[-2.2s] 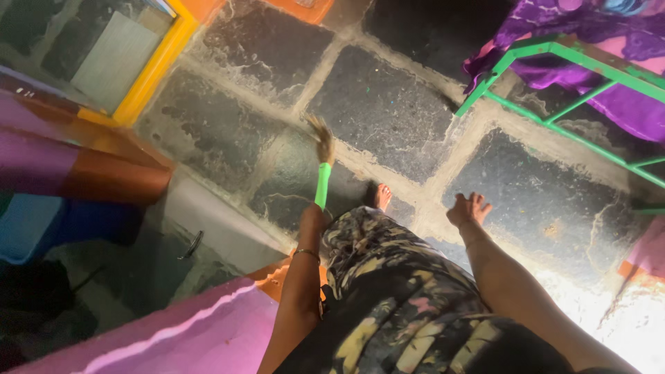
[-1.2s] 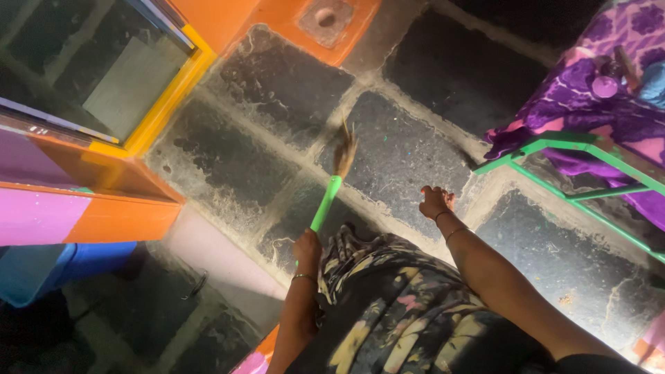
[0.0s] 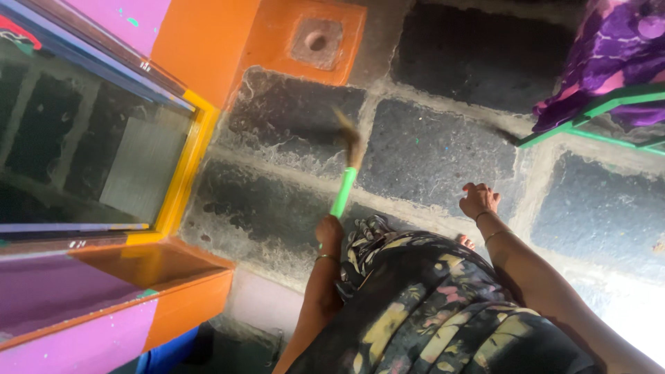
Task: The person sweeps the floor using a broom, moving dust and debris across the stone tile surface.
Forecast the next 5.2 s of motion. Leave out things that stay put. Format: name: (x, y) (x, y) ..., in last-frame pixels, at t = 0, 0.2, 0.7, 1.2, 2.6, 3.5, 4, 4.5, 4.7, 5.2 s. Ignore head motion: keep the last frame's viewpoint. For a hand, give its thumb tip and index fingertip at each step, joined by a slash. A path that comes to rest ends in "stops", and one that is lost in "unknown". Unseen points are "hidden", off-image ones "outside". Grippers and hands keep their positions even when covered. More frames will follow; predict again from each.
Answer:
grass broom with green handle: (350, 173) (381, 170) (350, 132) (388, 122) (355, 28) (327, 6) outside outside outside outside
left hand: (333, 217)/(332, 221) (345, 207)/(343, 210) (328, 189)/(325, 189) (340, 156)/(340, 153) (307, 62)/(309, 60) (288, 46)/(288, 41) (285, 5)/(280, 2) outside outside outside
right hand: (460, 197)/(462, 186) (450, 195)/(452, 184) (443, 183)/(444, 172) (419, 122)/(421, 113) (399, 66)/(404, 58) (372, 39)/(378, 34) (378, 11)/(381, 7) outside outside outside

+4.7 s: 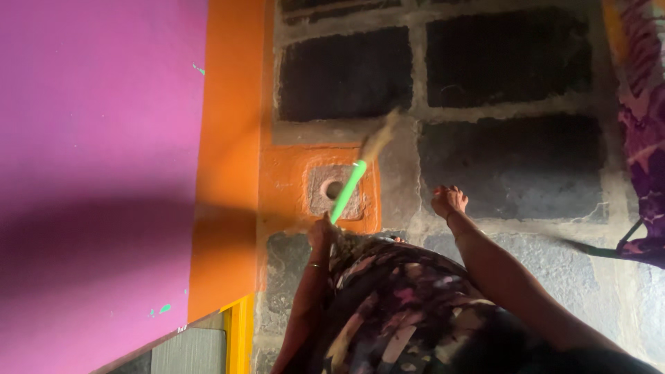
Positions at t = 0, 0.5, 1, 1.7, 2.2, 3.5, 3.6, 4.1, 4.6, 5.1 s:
grass broom with green handle: (359, 167) (325, 150) (333, 127) (304, 139) (311, 102) (376, 17) (370, 7) (415, 40) (442, 17) (442, 60)
left hand: (339, 226)/(328, 211) (308, 179)/(305, 183) (290, 167)/(291, 163) (271, 166)/(271, 166) (272, 150)/(272, 145) (330, 54)/(329, 52) (332, 42)/(331, 43) (364, 43)/(363, 42) (384, 13)/(387, 15) (394, 34)/(398, 37)
right hand: (436, 196)/(432, 189) (436, 192)/(439, 183) (393, 179)/(396, 171) (372, 176)/(379, 162) (376, 171)/(386, 155) (437, 86)/(452, 79) (444, 88)/(459, 81) (450, 78)/(461, 77) (442, 79)/(454, 79) (406, 116)/(416, 123)

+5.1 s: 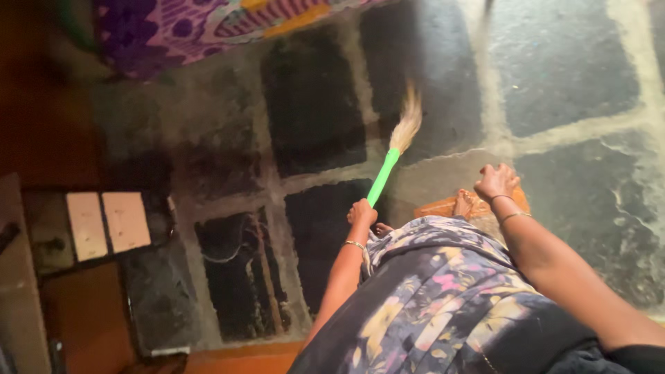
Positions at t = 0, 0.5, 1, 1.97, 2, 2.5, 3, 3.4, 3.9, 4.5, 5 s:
grass broom with green handle: (393, 155) (432, 125) (523, 135) (566, 105) (570, 95) outside (647, 128) outside outside outside outside
left hand: (369, 210)/(367, 205) (407, 187)/(402, 181) (473, 176)/(468, 172) (511, 106)/(508, 106) (512, 98)/(508, 99) (581, 66)/(576, 65) (582, 101)/(579, 100) (660, 76)/(652, 71) outside outside outside
right hand: (478, 180)/(481, 168) (534, 150)/(536, 139) (602, 150)/(604, 140) (650, 159)/(660, 152) (651, 159)/(660, 152) (661, 160)/outside outside outside outside outside outside

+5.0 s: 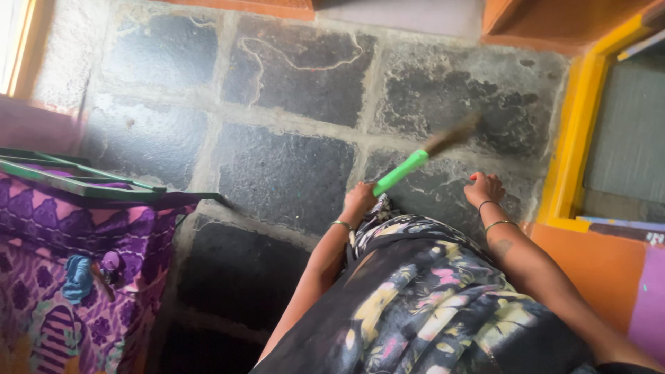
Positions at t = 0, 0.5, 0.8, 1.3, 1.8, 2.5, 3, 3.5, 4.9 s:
grass broom with green handle: (420, 157) (342, 133) (293, 113) (359, 99) (279, 81) (336, 33) (262, 84) (199, 65) (198, 53)
left hand: (370, 198)/(376, 186) (323, 173)/(320, 171) (295, 163)/(293, 162) (324, 146)/(329, 137) (285, 123)/(286, 125) (317, 95)/(316, 86) (263, 123)/(262, 125) (221, 119)/(216, 116) (195, 101)/(197, 98)
right hand: (467, 186)/(471, 175) (441, 145)/(443, 134) (412, 120)/(413, 109) (391, 96)/(387, 82) (369, 29)/(363, 23) (341, 14)/(334, 10) (330, 9)/(326, 5) (264, 35)/(256, 30) (187, 39)/(185, 40)

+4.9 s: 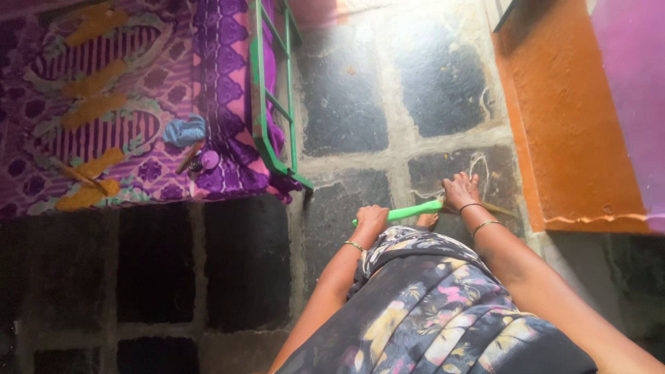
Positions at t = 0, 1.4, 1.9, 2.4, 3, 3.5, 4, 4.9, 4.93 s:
grass broom with green handle: (434, 206) (417, 104) (410, 34) (405, 62) (396, 12) (429, 12) outside outside outside
left hand: (381, 218)/(386, 215) (389, 137)/(387, 139) (380, 91)/(377, 85) (367, 90)/(368, 92) (354, 62)/(351, 63) (391, 44)/(389, 46) (394, 17)/(384, 24) (407, 25)/(405, 35) (405, 25)/(404, 35)
right hand: (446, 191)/(444, 184) (490, 127)/(485, 118) (475, 87)/(472, 80) (461, 63)/(460, 56) (451, 39)/(450, 26) outside outside outside outside

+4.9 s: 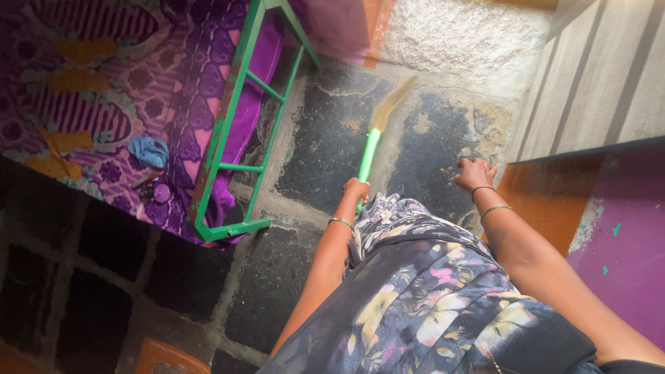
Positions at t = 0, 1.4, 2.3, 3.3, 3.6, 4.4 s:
grass broom with green handle: (374, 135) (315, 176) (303, 164) (380, 150) (449, 146) (452, 115)
left hand: (369, 183)/(365, 190) (307, 224)/(304, 222) (322, 209)/(330, 211) (379, 203)/(390, 187) (410, 200)/(432, 181) (455, 183)/(488, 167)
right hand: (459, 177)/(458, 166) (409, 193)/(408, 180) (313, 209)/(319, 216) (424, 228)/(426, 210) (437, 202)/(444, 206) (482, 188)/(488, 168)

